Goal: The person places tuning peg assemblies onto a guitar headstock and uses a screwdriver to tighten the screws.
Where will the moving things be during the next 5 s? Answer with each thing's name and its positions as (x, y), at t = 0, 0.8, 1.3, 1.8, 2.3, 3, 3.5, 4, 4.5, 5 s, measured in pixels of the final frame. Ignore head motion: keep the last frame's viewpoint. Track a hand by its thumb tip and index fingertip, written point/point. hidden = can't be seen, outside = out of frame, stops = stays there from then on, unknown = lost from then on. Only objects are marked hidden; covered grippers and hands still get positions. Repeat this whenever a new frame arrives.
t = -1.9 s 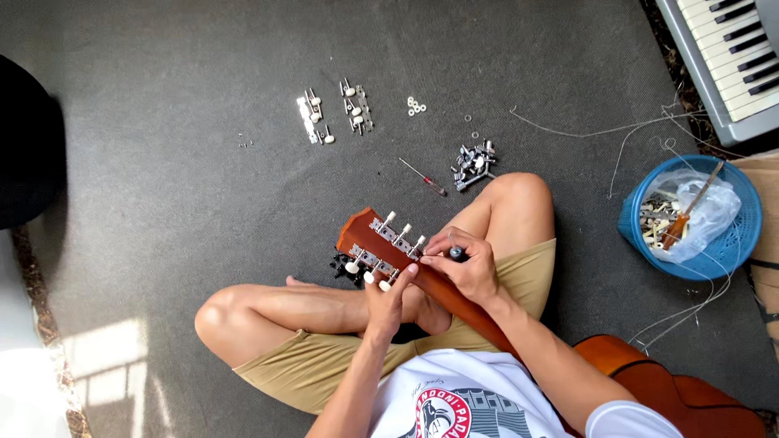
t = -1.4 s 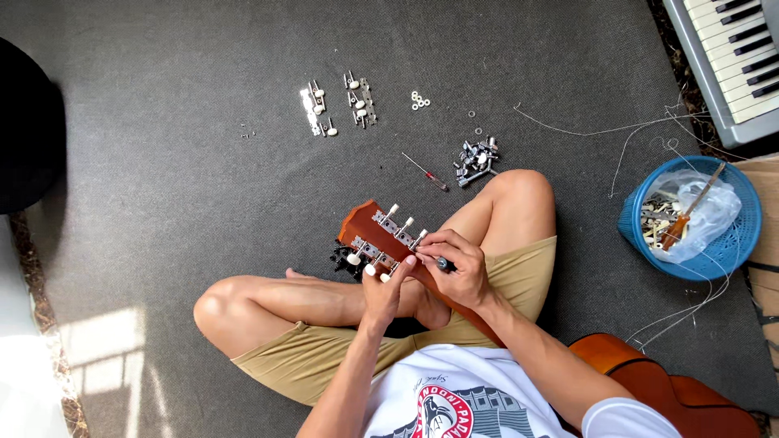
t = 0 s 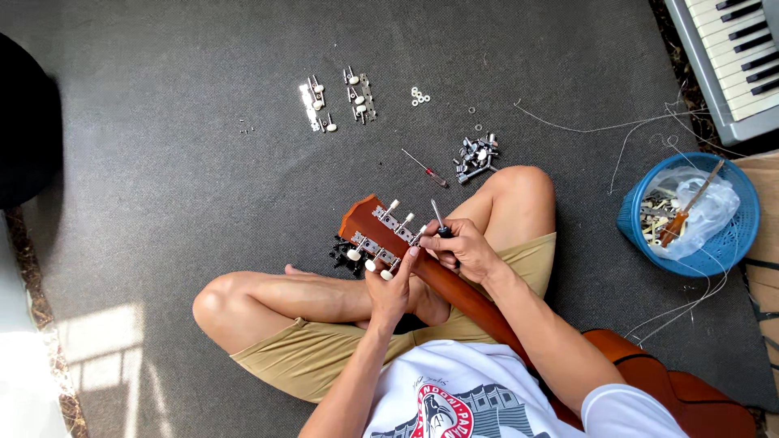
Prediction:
black-handled screwdriver: (442, 226) (444, 229) (401, 154) (383, 164) (477, 202) (442, 230) (438, 231) (449, 242) (449, 267) (445, 264)
left hand: (418, 248)/(410, 243) (424, 245)/(411, 240) (411, 253)/(393, 257) (422, 245)/(406, 243) (422, 249)/(410, 244) stops
right hand: (419, 242)/(424, 235) (422, 242)/(422, 236) (390, 158)/(394, 160) (382, 166)/(380, 169) (448, 210)/(451, 207) (416, 250)/(420, 242) (411, 247)/(418, 237) (448, 245)/(436, 225) (449, 273)/(436, 261) (447, 270)/(436, 259)

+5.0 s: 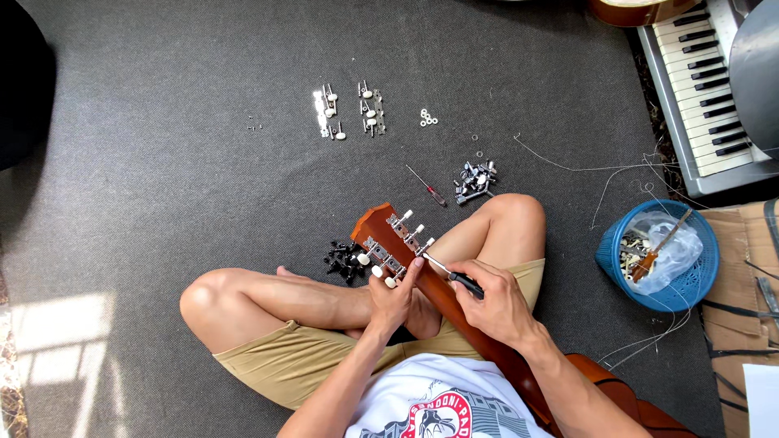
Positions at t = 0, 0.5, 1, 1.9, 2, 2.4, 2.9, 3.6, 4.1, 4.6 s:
brown acoustic guitar: (470, 327) (468, 328) (470, 339) stops
black-handled screwdriver: (454, 276) (453, 279) (444, 271) (443, 273) (441, 274) (438, 274) stops
left hand: (423, 260)/(416, 261) (422, 261)/(415, 262) (420, 261)/(413, 265) (417, 268)/(411, 271) (419, 262)/(412, 266) (418, 263)/(412, 269) (416, 263)/(407, 276) (416, 263)/(405, 285) (417, 263)/(410, 276) (417, 267)/(412, 273)
right hand: (456, 282)/(446, 271) (455, 284)/(444, 275) (444, 281)/(437, 279) (456, 287)/(455, 286) (455, 288)/(452, 285) (449, 287)/(433, 284) (438, 280)/(446, 285) (444, 289)/(449, 287) (438, 279)/(449, 277) (434, 295)/(445, 279)

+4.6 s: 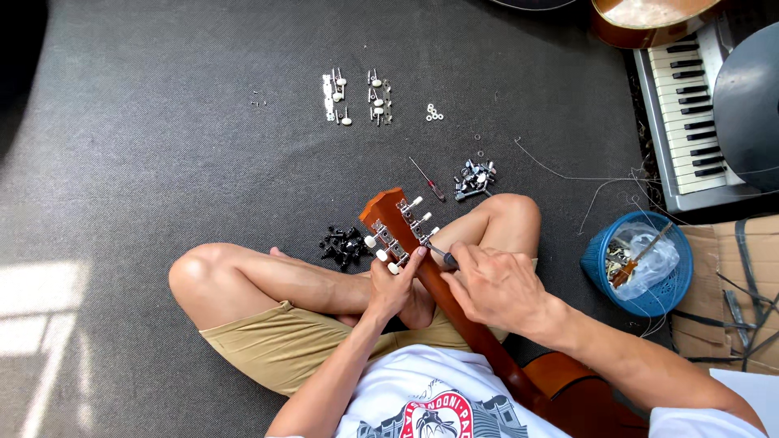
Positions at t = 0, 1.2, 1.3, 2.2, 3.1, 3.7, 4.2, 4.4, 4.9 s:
black-handled screwdriver: (448, 258) (446, 256) (445, 255) (446, 254) (446, 255) (436, 257) (437, 255) (438, 251) (432, 250)
left hand: (424, 252)/(418, 258) (424, 252)/(417, 256) (424, 251)/(417, 254) (424, 248)/(417, 259) (425, 247)/(418, 256) (428, 247)/(422, 249) (430, 246)/(424, 247) (432, 245)/(424, 243) (432, 242)/(423, 240)
right hand: (447, 276)/(459, 262) (454, 272)/(462, 270) (451, 270)/(466, 268) (453, 267)/(466, 271) (456, 271)/(465, 269) (453, 275)/(441, 255) (450, 282)/(442, 260) (451, 275)/(444, 254) (448, 274)/(439, 259)

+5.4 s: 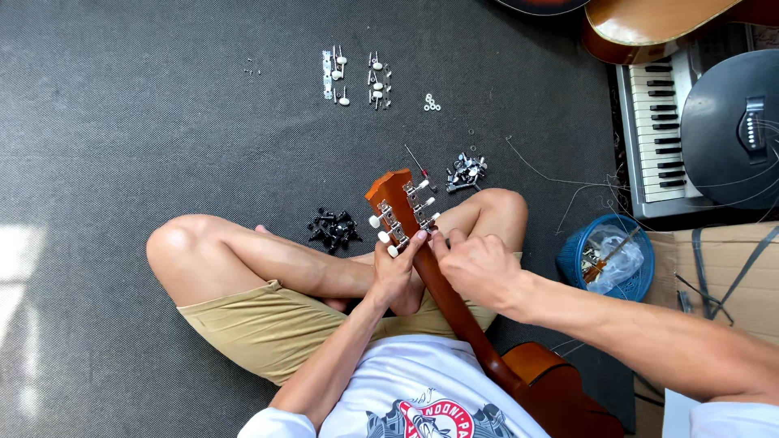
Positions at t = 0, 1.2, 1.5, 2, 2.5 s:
brown acoustic guitar: (461, 320) (465, 319) (470, 315) (472, 300) (483, 292)
black-handled screwdriver: (433, 235) (437, 232) (469, 227) (506, 154) (504, 150)
left hand: (432, 228)/(425, 235) (438, 227)/(426, 229) (445, 225)/(428, 223) (432, 225)/(416, 228) (415, 221)/(416, 205)
right hand: (453, 258)/(439, 236) (455, 263)/(447, 248) (475, 237)/(473, 231) (503, 161)/(503, 151) (509, 162)/(508, 158)

